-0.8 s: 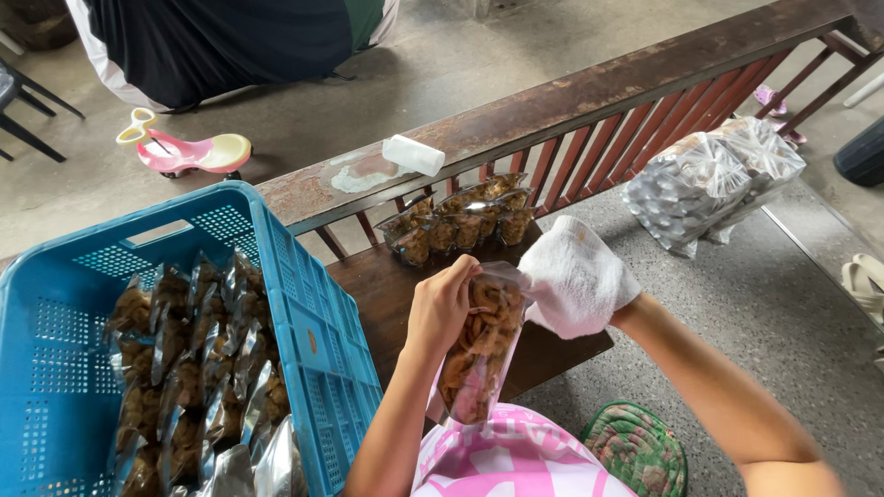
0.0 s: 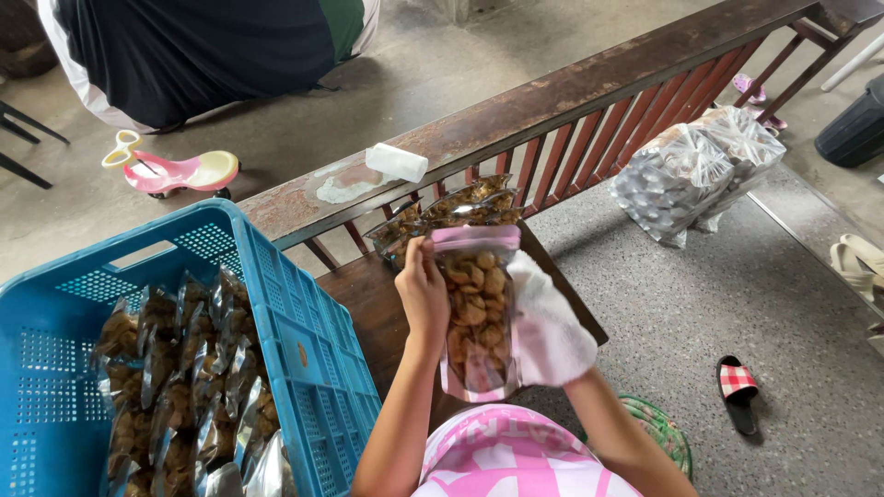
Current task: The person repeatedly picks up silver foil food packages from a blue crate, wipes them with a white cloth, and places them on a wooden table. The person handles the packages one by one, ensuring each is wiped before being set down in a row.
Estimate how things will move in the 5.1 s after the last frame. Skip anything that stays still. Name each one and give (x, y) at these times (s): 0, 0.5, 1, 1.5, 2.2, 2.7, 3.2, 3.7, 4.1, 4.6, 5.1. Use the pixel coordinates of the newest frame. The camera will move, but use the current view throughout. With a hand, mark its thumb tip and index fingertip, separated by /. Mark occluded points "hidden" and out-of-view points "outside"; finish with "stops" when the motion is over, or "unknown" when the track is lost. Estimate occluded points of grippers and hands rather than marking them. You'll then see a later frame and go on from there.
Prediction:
silver foil snack pouch with clear front: (478, 315) (486, 270) (470, 258) (478, 272) (434, 233) (423, 241) (455, 264) (478, 244) (447, 254) (490, 261) (495, 285)
white cloth: (548, 329) (536, 315) (520, 281) (514, 288) (507, 319) (511, 327) (561, 364) (522, 328) (507, 352) (528, 328) (523, 329)
left hand: (427, 245)/(428, 240) (481, 259)/(461, 231) (444, 315)/(470, 256) (478, 310)/(475, 248) (433, 258)/(432, 237) (396, 260)/(422, 248) (399, 246)/(430, 226) (433, 271)/(493, 251) (413, 268)/(428, 236) (464, 276)/(477, 265) (482, 274)/(479, 259)
right hand: (474, 318)/(485, 278) (468, 315)/(486, 273) (456, 269)/(474, 221) (449, 280)/(472, 229) (435, 351)/(455, 289) (441, 352)/(462, 286) (483, 359)/(534, 282) (457, 341)/(480, 277) (446, 355)/(461, 301) (485, 335)/(492, 303) (500, 318)/(503, 306)

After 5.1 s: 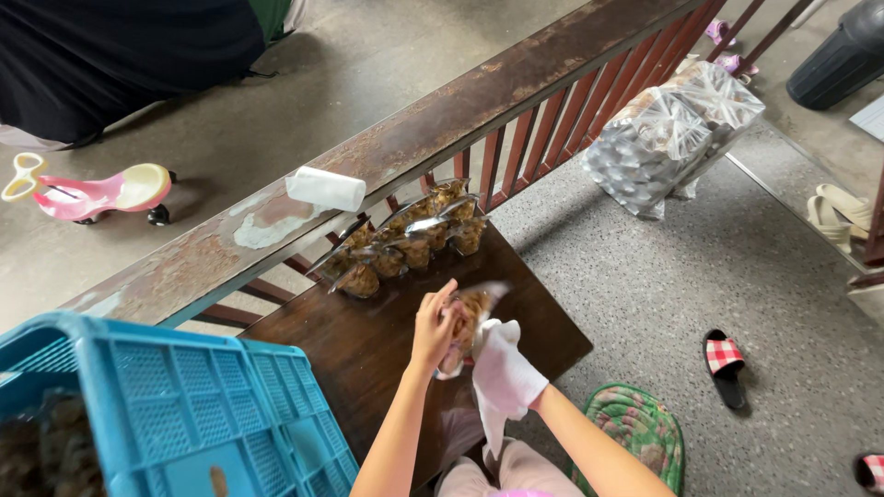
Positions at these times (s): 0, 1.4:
silver foil snack pouch with clear front: (467, 320) (415, 235)
white cloth: (503, 377) (440, 342)
left hand: (452, 305)/(446, 288) (375, 320)/(358, 329)

